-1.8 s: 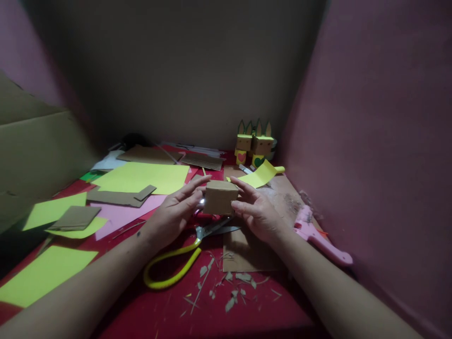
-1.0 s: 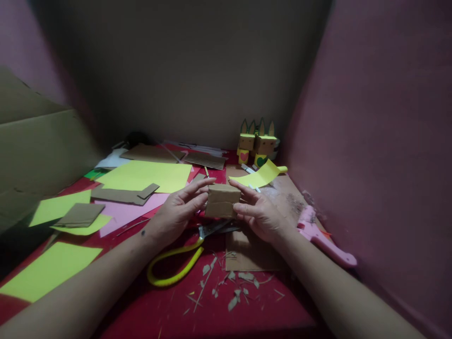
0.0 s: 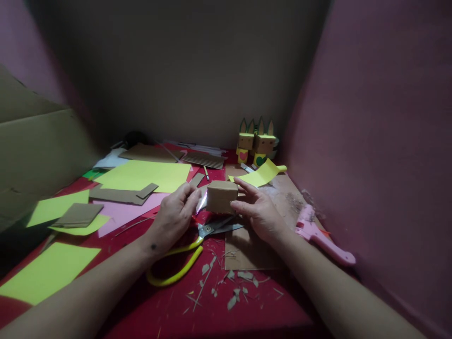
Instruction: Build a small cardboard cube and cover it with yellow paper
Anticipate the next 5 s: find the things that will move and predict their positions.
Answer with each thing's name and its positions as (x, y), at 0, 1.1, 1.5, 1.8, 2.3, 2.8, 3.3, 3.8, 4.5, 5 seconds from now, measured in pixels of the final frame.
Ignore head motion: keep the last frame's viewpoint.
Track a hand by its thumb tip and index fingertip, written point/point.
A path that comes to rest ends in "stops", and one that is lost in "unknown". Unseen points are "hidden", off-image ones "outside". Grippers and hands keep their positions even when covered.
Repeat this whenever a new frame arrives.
left hand: (201, 191)/(197, 205) (204, 201)/(206, 182) (204, 201)/(204, 182) (204, 201)/(207, 183) (197, 191)/(201, 188) (201, 186)/(197, 200) (220, 209)/(218, 186) (217, 204)/(217, 187) (214, 193)/(218, 186) (215, 196)/(217, 188)
right hand: (229, 206)/(231, 179) (228, 209)/(229, 180) (228, 209)/(229, 180) (227, 210)/(229, 180) (227, 209)/(230, 181) (238, 200)/(237, 179) (238, 202)/(237, 178) (241, 192)/(237, 178) (235, 191)/(234, 185) (234, 196)/(235, 185)

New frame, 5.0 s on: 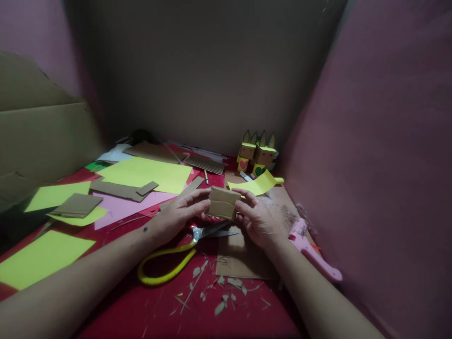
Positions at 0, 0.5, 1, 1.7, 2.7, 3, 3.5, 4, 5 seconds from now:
small cardboard cube: (223, 203) (220, 205) (191, 176) (175, 164) (202, 192) (197, 192) (196, 195) stops
white marker with purple band: hidden hidden (263, 217) (263, 217) (266, 217) (267, 216) (267, 206) (278, 200) (245, 271)
left hand: (214, 201)/(216, 193) (214, 210)/(219, 191) (188, 182)/(193, 175) (174, 170)/(181, 166) (201, 203)/(197, 184) (197, 204)/(196, 183) (195, 210)/(194, 177) (189, 186)/(186, 169) (201, 220)/(210, 227)
right hand: (232, 202)/(234, 192) (236, 195)/(231, 188) (285, 165)/(281, 190) (244, 163)/(248, 168) (265, 206)/(257, 204) (265, 210)/(257, 207) (265, 196)/(262, 180) (264, 199)/(259, 186) (215, 253)/(189, 224)

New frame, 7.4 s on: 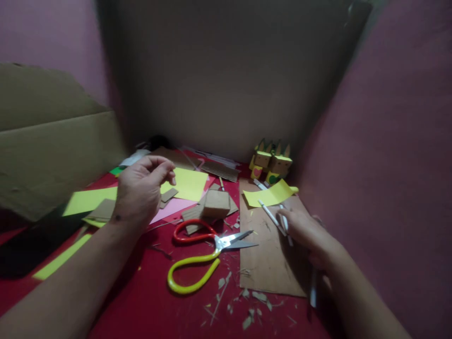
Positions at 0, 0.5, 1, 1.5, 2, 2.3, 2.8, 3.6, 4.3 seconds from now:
small yellow paper piece: (95, 222) (95, 222) (116, 225) (111, 189) (193, 223) (221, 208) (221, 198) (220, 200) (220, 187)
flat cardboard square: (103, 210) (103, 210) (115, 213) (123, 205) stops
left hand: (176, 162)/(171, 166) (93, 181)/(88, 180) (105, 228)/(104, 232) (114, 185)/(109, 187) (199, 211)/(207, 204) (224, 200)/(225, 189) (212, 193)/(216, 184) (212, 195)/(214, 189) (215, 204)/(219, 181)
right hand: (286, 212)/(279, 218) (239, 240)/(238, 245) (237, 243)/(239, 246) (232, 243)/(239, 249) (222, 232)/(223, 188) (229, 205)/(231, 194) (229, 198)/(227, 188) (219, 210)/(220, 195) (227, 205)/(239, 176)

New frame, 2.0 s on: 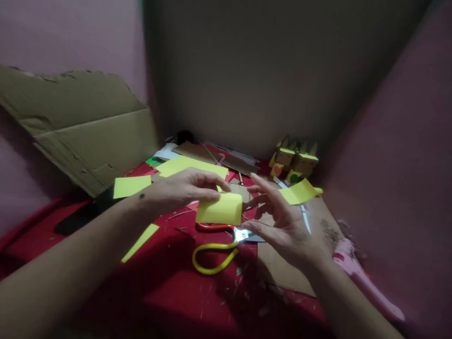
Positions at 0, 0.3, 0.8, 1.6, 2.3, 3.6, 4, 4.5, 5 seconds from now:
small cardboard cube: (242, 193) (242, 193) (242, 193) (235, 204) (241, 193) (262, 211) (264, 200) stops
small yellow paper piece: (220, 209) (243, 199) (241, 191) (240, 193) (241, 180) (260, 197) (233, 190) (231, 204) (231, 204)
pink hot glue gun: (357, 273) (357, 273) (357, 273) (357, 273) (357, 273) (357, 273) (357, 273) (357, 273) (354, 264)
left hand: (223, 200)/(231, 194) (246, 192)/(246, 183) (233, 186)/(236, 177) (233, 188)/(234, 183) (236, 196)/(240, 174) (250, 204)/(254, 187) (233, 192)/(234, 187) (253, 222)/(260, 193) (264, 217)/(259, 189)
right hand: (244, 221)/(247, 181) (251, 198)/(252, 188) (249, 192)/(247, 182) (239, 203)/(240, 188) (249, 198)/(260, 172) (257, 210)/(261, 181) (262, 217)/(270, 179) (266, 219)/(275, 183) (353, 270)/(351, 228)

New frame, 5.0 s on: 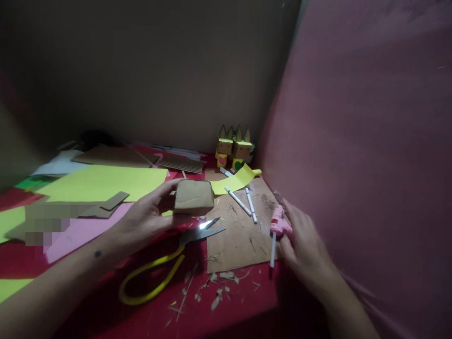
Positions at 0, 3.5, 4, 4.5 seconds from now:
pink hot glue gun: (281, 226) hidden (232, 223) (243, 210)

